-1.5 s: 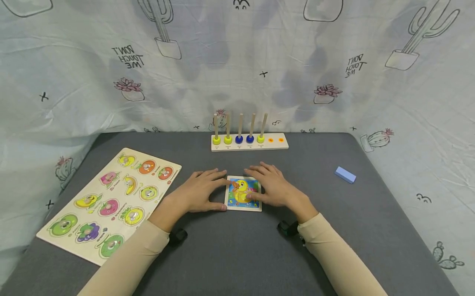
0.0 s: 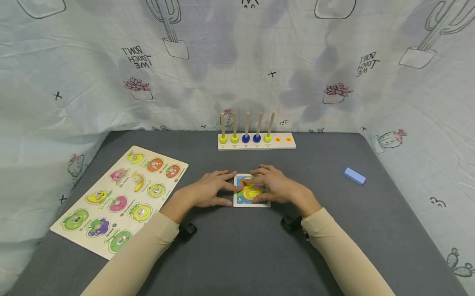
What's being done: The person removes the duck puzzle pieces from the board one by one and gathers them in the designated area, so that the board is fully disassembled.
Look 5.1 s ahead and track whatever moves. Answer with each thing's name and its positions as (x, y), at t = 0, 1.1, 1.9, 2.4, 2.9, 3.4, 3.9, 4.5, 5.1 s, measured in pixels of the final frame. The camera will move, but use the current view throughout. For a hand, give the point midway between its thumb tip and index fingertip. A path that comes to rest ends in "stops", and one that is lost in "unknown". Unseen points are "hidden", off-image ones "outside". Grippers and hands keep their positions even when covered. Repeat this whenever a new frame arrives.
right hand: (246, 192) (245, 189) (243, 186) (244, 186) (246, 185) stops

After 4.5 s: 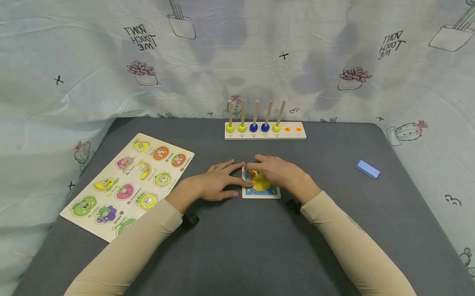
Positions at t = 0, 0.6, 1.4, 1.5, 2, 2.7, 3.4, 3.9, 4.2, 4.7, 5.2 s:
blue jigsaw piece with orange duck beak: (251, 173) (251, 172) (257, 169) (256, 169) (257, 169) (261, 166) (271, 161) (284, 160) (291, 160) stops
right hand: (252, 174) (253, 173) (259, 171) (258, 170) (257, 172) (257, 166) (269, 158) (282, 156) (287, 155) (291, 155) (290, 158)

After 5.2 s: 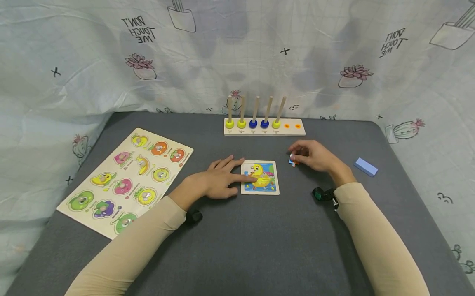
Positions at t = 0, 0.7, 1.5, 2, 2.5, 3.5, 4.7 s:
right hand: (289, 155) (289, 155) (270, 158) (256, 165) (252, 169) stops

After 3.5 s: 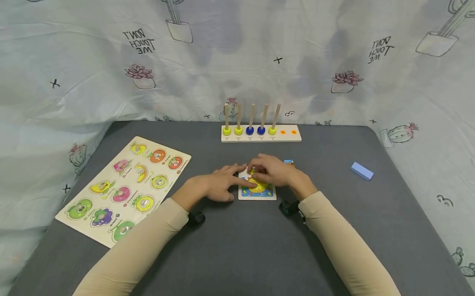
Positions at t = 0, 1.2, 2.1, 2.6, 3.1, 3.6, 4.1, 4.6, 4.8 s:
jigsaw piece with yellow duck head: (255, 172) (255, 170) (264, 164) (277, 161) (292, 160) (305, 161) stops
right hand: (248, 175) (249, 172) (260, 160) (271, 157) (287, 156) (299, 156) (302, 158) (300, 161) (300, 161)

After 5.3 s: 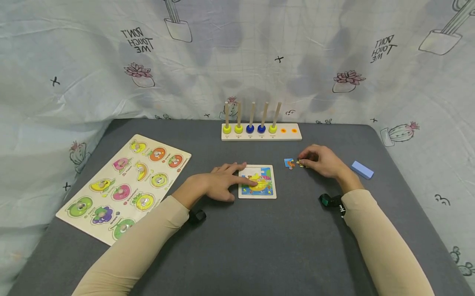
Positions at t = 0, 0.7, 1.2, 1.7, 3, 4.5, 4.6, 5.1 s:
right hand: (300, 161) (281, 161) (268, 167) (261, 172) (260, 170) (261, 173) (262, 172) (266, 168)

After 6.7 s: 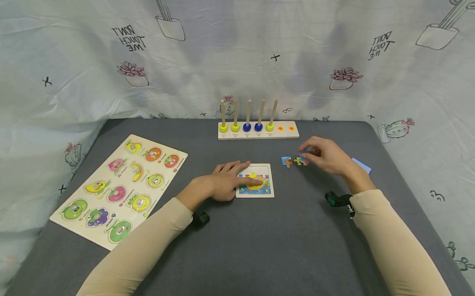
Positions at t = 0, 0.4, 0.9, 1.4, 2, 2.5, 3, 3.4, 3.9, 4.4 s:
blue jigsaw piece with green and pink details: (304, 155) (312, 159) (316, 160) stops
right hand: (300, 154) (308, 156) (314, 157) (315, 156) (314, 158) (312, 158) (296, 159) (278, 161) (260, 169) (244, 177)

